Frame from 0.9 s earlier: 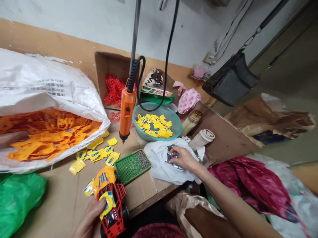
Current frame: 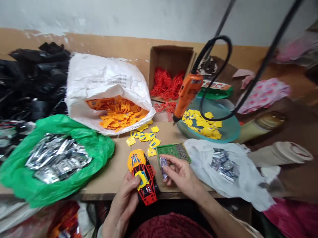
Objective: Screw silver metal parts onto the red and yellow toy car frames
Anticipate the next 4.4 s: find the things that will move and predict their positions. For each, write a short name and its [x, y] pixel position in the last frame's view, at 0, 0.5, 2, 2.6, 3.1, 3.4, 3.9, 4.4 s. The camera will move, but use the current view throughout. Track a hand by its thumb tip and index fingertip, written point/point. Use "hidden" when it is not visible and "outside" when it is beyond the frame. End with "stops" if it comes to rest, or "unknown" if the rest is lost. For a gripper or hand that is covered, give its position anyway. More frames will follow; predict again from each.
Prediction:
red and yellow toy car frame: [143, 177] [136, 175] [142, 171] [140, 170] stops
silver metal part: [164, 167] [146, 166] [145, 165] [143, 166] [141, 166] [140, 165] [141, 167] [140, 169]
left hand: [142, 175]/[143, 163] [136, 172]/[136, 159] [142, 166]/[140, 161] [144, 165]/[141, 162] [143, 166]/[142, 162] [143, 167]/[142, 162] [142, 166]/[140, 162] [141, 165]/[139, 161]
right hand: [161, 166]/[157, 157] [148, 166]/[144, 167] [149, 169]/[147, 169] [152, 171]/[143, 173] [148, 170]/[141, 174] [147, 172]/[140, 175] [144, 174]/[141, 176] [145, 171]/[139, 172]

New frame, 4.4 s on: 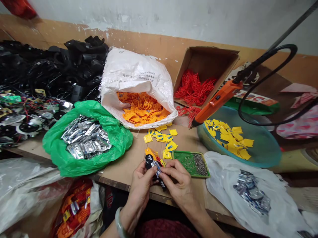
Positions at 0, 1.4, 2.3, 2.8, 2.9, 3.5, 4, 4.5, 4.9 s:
red and yellow toy car frame: [155, 169] [161, 171] [165, 173] [167, 173] stops
orange electric screwdriver: [216, 103] [216, 103] [252, 123] [248, 153] [246, 152] [245, 151] [240, 142] [226, 143] [224, 143]
silver metal part: [157, 168] [162, 169] [164, 170] [166, 171] [167, 171] [168, 171] stops
left hand: [160, 165]/[156, 160] [169, 171]/[163, 164] [169, 172]/[164, 166] [171, 173]/[167, 167] [172, 173]/[167, 167] [173, 172]/[168, 167] stops
right hand: [162, 172]/[157, 171] [165, 164]/[165, 164] [212, 133]/[219, 126] [206, 150]/[208, 148] [205, 150]/[208, 148] [207, 149]/[209, 147] [194, 146]/[194, 141] [186, 147]/[185, 143] [184, 149]/[184, 144]

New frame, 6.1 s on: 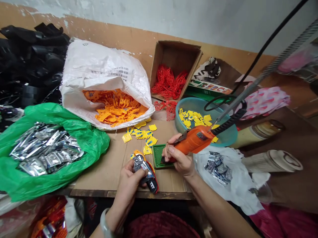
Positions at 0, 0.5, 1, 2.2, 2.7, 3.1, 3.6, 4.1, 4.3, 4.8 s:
red and yellow toy car frame: [146, 172] [145, 172] [146, 171] [146, 172] [144, 173] [145, 172] [139, 171] [130, 164] [115, 174] [80, 199]
orange electric screwdriver: [191, 142] [186, 143] [202, 138] [186, 145] [180, 142] [179, 146] [181, 121] [180, 112] stops
silver metal part: [145, 169] [145, 169] [145, 167] [147, 167] [144, 168] [146, 167] [139, 171] [122, 174] hidden hidden
left hand: [148, 169]/[145, 164] [147, 169]/[145, 165] [147, 168]/[145, 163] [150, 167]/[146, 165] [148, 169]/[145, 165] [149, 168]/[146, 163] [139, 169]/[137, 162] [121, 167]/[123, 157] [115, 171]/[114, 161] [71, 194]/[82, 177]
right hand: [169, 146]/[171, 142] [165, 148]/[168, 143] [174, 145]/[174, 140] [154, 161]/[158, 155] [152, 162]/[154, 156] [153, 163]/[153, 156] [164, 143]/[168, 131] [131, 175]/[133, 157] [122, 185]/[118, 164] [73, 153]/[71, 152]

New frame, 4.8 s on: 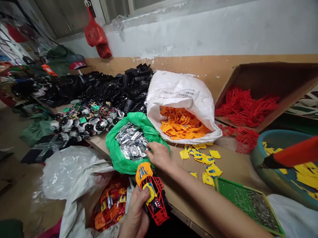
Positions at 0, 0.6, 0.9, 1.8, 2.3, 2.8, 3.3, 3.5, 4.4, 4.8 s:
red and yellow toy car frame: [151, 193] [152, 184] [162, 182] [172, 183] [172, 183] [172, 184] [176, 185] [175, 185] [178, 188] [180, 188]
silver metal part: hidden [162, 155] [169, 167] [180, 173] [179, 174] [178, 176] [180, 179] [180, 179] [183, 182] [185, 185]
left hand: [149, 185]/[151, 174] [148, 176]/[150, 170] [161, 174]/[164, 169] [171, 177]/[172, 171] [173, 177]/[173, 173] [173, 179]/[173, 173] [180, 184]/[177, 174] [183, 181]/[176, 174] [189, 186]/[180, 179] [193, 190]/[182, 179]
right hand: [147, 151]/[146, 150] [161, 151]/[161, 146] [173, 165]/[172, 164] [189, 183]/[180, 176] [185, 186]/[179, 179] [183, 190]/[179, 181] [189, 193]/[182, 185] [190, 195]/[183, 187] [190, 198]/[185, 191] [194, 195]/[189, 190]

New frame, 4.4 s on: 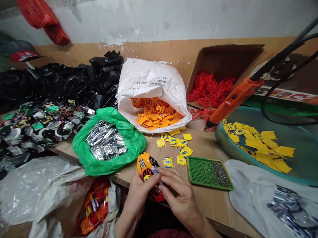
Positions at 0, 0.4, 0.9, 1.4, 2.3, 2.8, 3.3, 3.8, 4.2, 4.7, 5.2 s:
red and yellow toy car frame: [151, 177] [153, 177] [165, 180] [180, 183] [182, 183] [182, 182] [181, 183] [181, 182] [181, 182] [174, 182] [169, 187]
orange electric screwdriver: [234, 101] [234, 101] [252, 119] [282, 138] [252, 153] [288, 150] [253, 150] [253, 152] [250, 152] [271, 152] [275, 152]
silver metal part: [155, 171] [157, 173] [165, 177] [180, 180] [182, 179] [183, 179] [182, 178] [182, 178] [182, 178] [177, 177] [172, 193]
left hand: [160, 173]/[154, 168] [163, 176]/[156, 167] [170, 177]/[168, 171] [186, 181]/[181, 174] [191, 182]/[184, 172] [188, 180]/[184, 173] [187, 180]/[183, 170] [188, 180]/[184, 168] [188, 179]/[183, 168] [181, 179]/[174, 168] [177, 199]/[173, 168]
right hand: [161, 184]/[155, 179] [163, 180]/[159, 177] [220, 130]/[243, 122] [235, 145]/[242, 135] [220, 150]/[224, 148] [237, 146]/[237, 142] [211, 152]/[211, 146] [210, 156]/[210, 149] [207, 156]/[206, 149] [219, 153]/[217, 146] [223, 151]/[223, 145]

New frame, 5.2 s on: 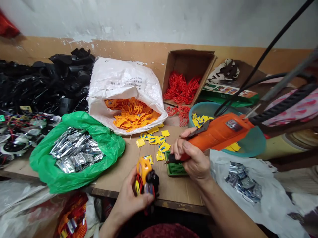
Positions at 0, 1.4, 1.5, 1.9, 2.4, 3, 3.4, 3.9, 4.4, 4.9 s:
red and yellow toy car frame: [147, 184] [165, 195] [165, 195] [165, 195] [161, 190] [153, 180] stops
orange electric screwdriver: [214, 136] [205, 139] [205, 139] [205, 138] [213, 136] [204, 140] [198, 140] [194, 139] [193, 138] [191, 138]
silver metal part: [150, 189] hidden hidden hidden hidden [153, 176] stops
left hand: [154, 194]/[151, 165] [158, 209]/[163, 169] [158, 209]/[163, 169] [158, 209]/[163, 169] [159, 207]/[159, 167] [157, 176]/[155, 171] stops
right hand: [183, 141]/[184, 136] [176, 148]/[176, 142] [176, 148]/[176, 141] [176, 148]/[176, 142] [182, 142]/[182, 137] [174, 149]/[174, 142] [171, 149]/[171, 143] [168, 150]/[167, 144] [167, 148]/[167, 141] [166, 149]/[167, 141]

